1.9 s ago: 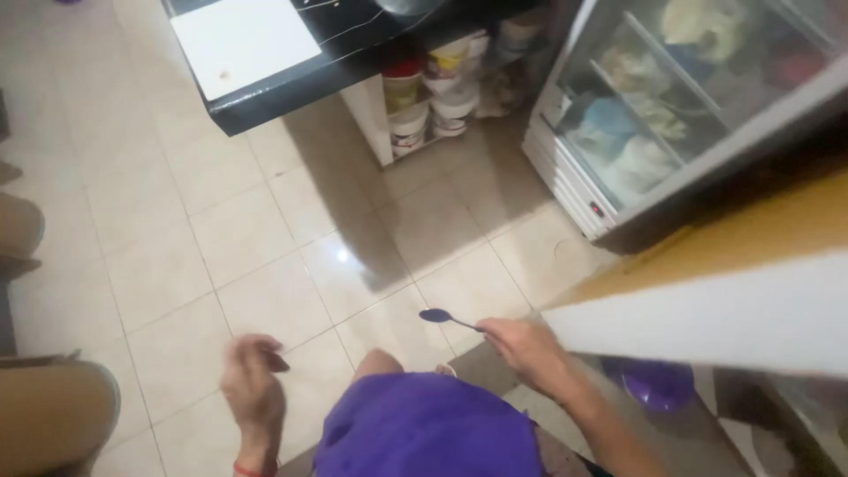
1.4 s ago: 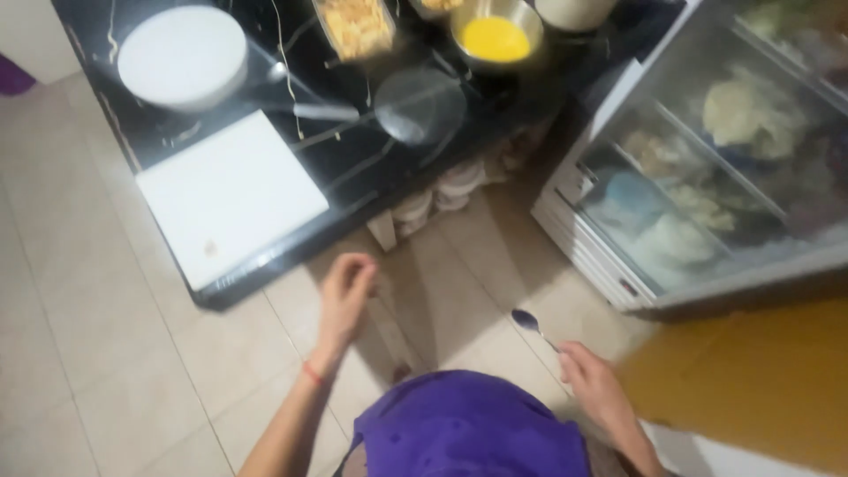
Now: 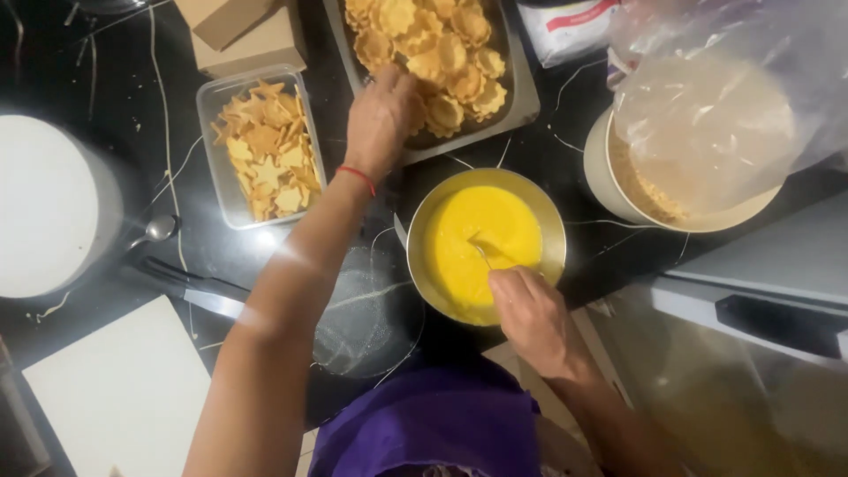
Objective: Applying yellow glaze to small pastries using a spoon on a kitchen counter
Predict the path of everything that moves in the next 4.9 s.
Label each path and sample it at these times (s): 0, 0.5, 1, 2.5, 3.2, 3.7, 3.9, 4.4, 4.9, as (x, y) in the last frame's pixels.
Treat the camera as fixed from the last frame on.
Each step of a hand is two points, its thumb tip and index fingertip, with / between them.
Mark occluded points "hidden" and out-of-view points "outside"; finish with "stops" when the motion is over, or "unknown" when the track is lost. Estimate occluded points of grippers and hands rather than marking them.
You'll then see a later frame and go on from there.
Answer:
metal spoon: (486, 260) (495, 275) (370, 361) (278, 432) outside outside outside (272, 476) (277, 458)
fluted tartlet shell: hidden (318, 207) (267, 348) outside outside outside outside outside outside
left hand: (416, 97)/(415, 93) (315, 214)/(300, 185) (270, 383)/(266, 313) outside/(185, 447) outside/(192, 454) outside/(184, 466) outside/(189, 443) outside/(164, 466) outside/(131, 459)
right hand: (496, 290)/(488, 283) (509, 265)/(502, 278) (406, 374)/(399, 362) (298, 446)/(293, 428) outside outside/(236, 476) (306, 474)/(257, 467) outside outside/(293, 468)

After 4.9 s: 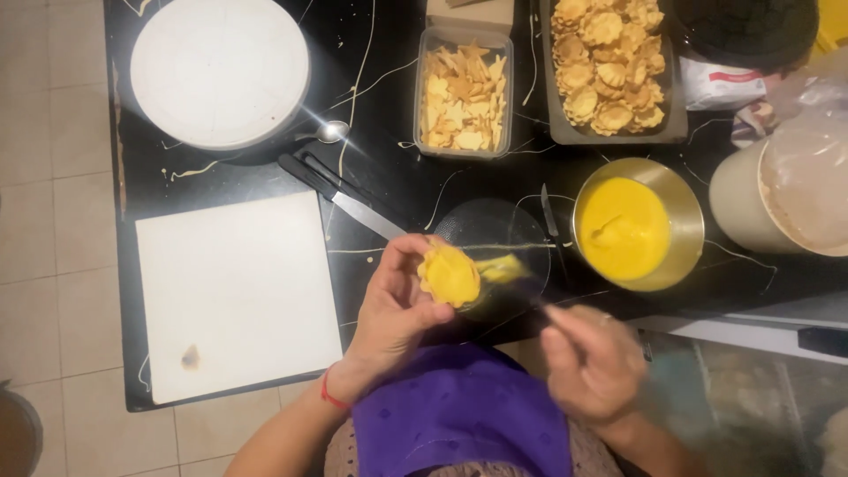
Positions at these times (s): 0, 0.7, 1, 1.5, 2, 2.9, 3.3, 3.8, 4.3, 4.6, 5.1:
metal spoon: (535, 299) (513, 275) (544, 267) (528, 267) (498, 301) (661, 242) (639, 258) (606, 254) (664, 263) (667, 278) (616, 241)
fluted tartlet shell: (449, 276) (453, 279) (452, 281) (461, 286) (458, 283) (295, 232) (285, 229) stops
left hand: (452, 313)/(429, 253) (449, 309)/(440, 253) (447, 319)/(443, 250) (466, 325)/(456, 260) (458, 328)/(450, 250) (298, 245)/(280, 220) (359, 224)/(331, 187) (557, 277)/(550, 219) (559, 110)/(556, 105) (559, 92)/(561, 87) (509, 190)/(515, 164)
right hand: (553, 331)/(556, 309) (535, 305)/(532, 289) (558, 282)/(541, 266) (549, 278)/(528, 263) (528, 308)/(501, 298) (684, 265)/(678, 251) (649, 282)/(648, 280) (615, 269)/(608, 265) (688, 280)/(675, 271) (687, 306)/(674, 296) (621, 264)/(615, 262)

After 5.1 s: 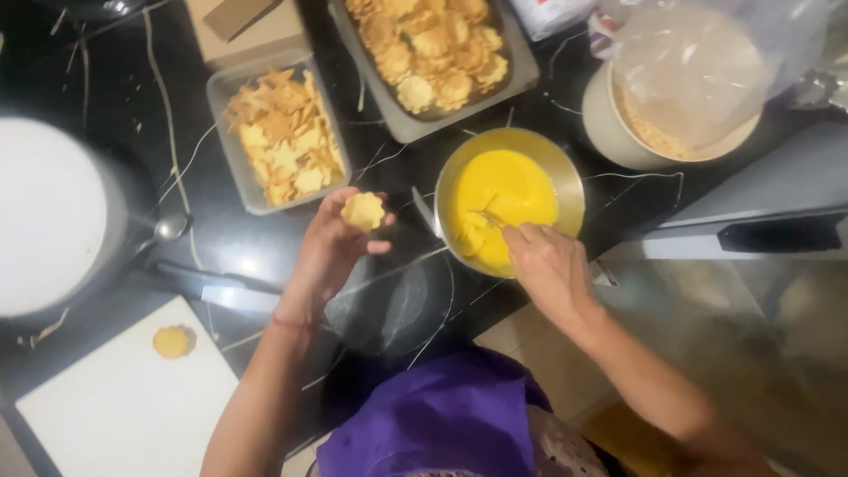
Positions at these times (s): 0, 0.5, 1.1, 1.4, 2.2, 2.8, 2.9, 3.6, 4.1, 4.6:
metal spoon: (501, 223) (506, 244) (202, 405) (181, 419) (208, 411) (183, 412) (179, 410) (161, 408) (164, 384) (187, 406)
fluted tartlet shell: (363, 211) (241, 365) (180, 415) (192, 406) (195, 400) (205, 386) (203, 388) (204, 393) (203, 390) (197, 396)
left hand: (360, 227)/(360, 193) (258, 382)/(221, 356) (237, 423)/(166, 415) (244, 426)/(193, 399) (190, 429)/(202, 393) (225, 395)/(145, 398) (222, 397)/(142, 401) (210, 411)/(156, 391) (221, 401)/(141, 393) (216, 401)/(127, 406)
right hand: (513, 246)/(508, 244) (537, 253)/(528, 239) (212, 417)/(211, 404) (181, 424)/(190, 419) (211, 421)/(218, 414) (180, 410)/(190, 409) (172, 407)/(186, 406) (151, 401)/(164, 400) (175, 391)/(172, 382) (189, 407)/(194, 402)

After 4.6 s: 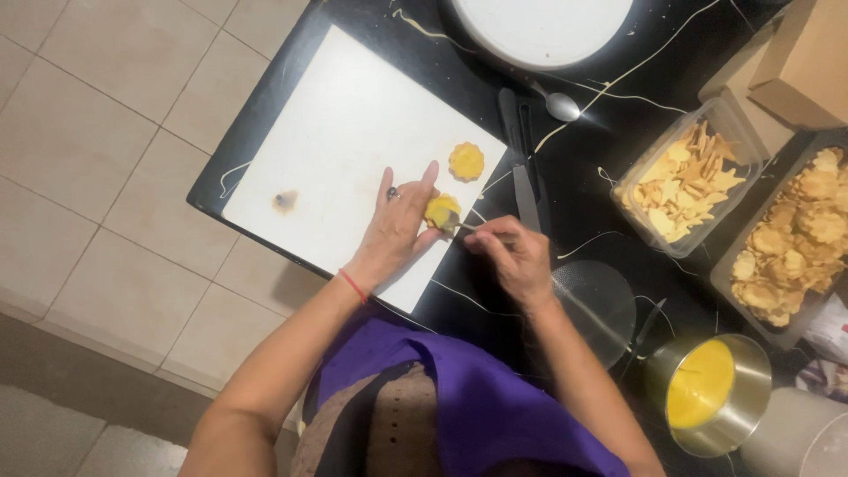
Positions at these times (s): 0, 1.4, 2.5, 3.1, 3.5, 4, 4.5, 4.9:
metal spoon: (472, 228) (792, 433) (713, 415) outside (678, 369) (478, 272) (468, 276) (461, 277)
fluted tartlet shell: hidden hidden hidden hidden (465, 253) (438, 259) (423, 252) (420, 244)
left hand: (442, 231)/(438, 167) (510, 245)/(499, 168) (728, 315)/(787, 282) (794, 294)/outside (451, 260)/(466, 240) (460, 330)/(462, 269) (451, 306)/(437, 248) (435, 274)/(430, 245)
right hand: (477, 233)/(475, 231) (815, 460)/(810, 447) (744, 445)/(732, 434) outside (706, 384)/(698, 376) (487, 278)/(487, 271) (475, 281)/(476, 276) (458, 288)/(463, 279)

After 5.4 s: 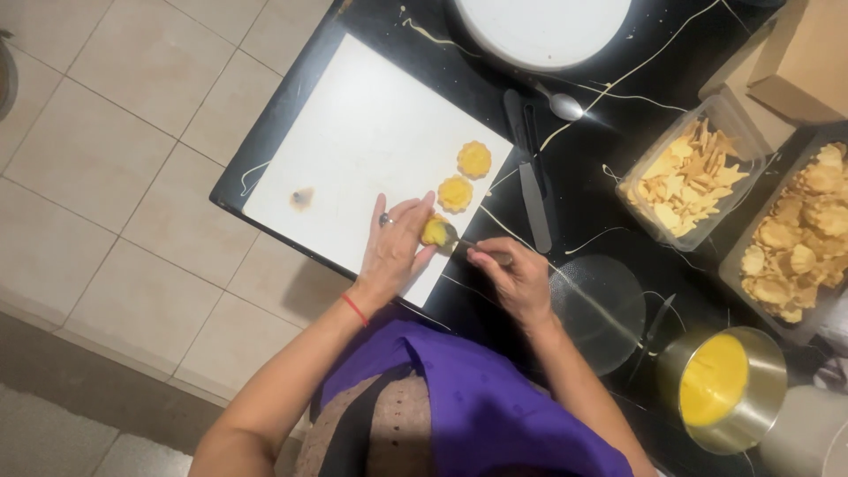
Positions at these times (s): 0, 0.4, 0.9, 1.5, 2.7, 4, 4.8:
metal spoon: (470, 245) (470, 246) (478, 244) (497, 260) (523, 246) (762, 470) (721, 393)
fluted tartlet shell: (435, 232) (435, 231) (435, 234) (451, 249) (451, 254) (436, 225) (436, 225)
left hand: (433, 250)/(431, 196) (432, 247)/(430, 194) (437, 250)/(421, 190) (444, 267)/(415, 181) (439, 278)/(420, 185) (765, 253)/(835, 205) (712, 337)/(712, 271)
right hand: (469, 254)/(473, 245) (467, 254)/(471, 245) (489, 242)/(488, 242) (512, 276)/(515, 268) (535, 259)/(534, 252) outside (720, 403)/(714, 394)

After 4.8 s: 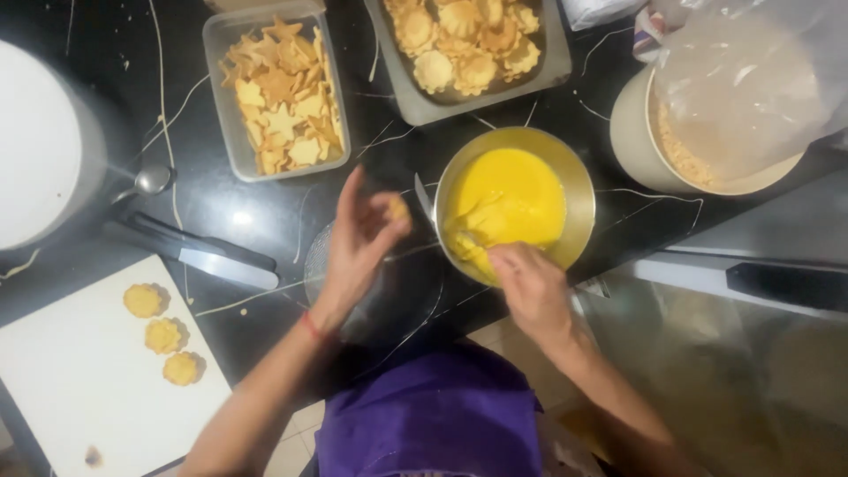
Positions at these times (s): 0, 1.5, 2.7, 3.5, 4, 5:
metal spoon: (488, 246) (170, 450) (171, 450) (146, 432) (136, 452) (500, 260)
fluted tartlet shell: (395, 209) (162, 443) (190, 416) (187, 418) (186, 420) (179, 415)
left hand: (410, 228)/(359, 170) outside/(180, 445) (213, 435)/(149, 427) (206, 420)/(115, 426) (201, 424)/(112, 426) (436, 308)/(389, 239)
right hand: (493, 257)/(485, 253) (172, 448)/(177, 439) (172, 451)/(176, 441) (150, 434)/(157, 429) (142, 456)/(150, 452) (505, 279)/(499, 271)

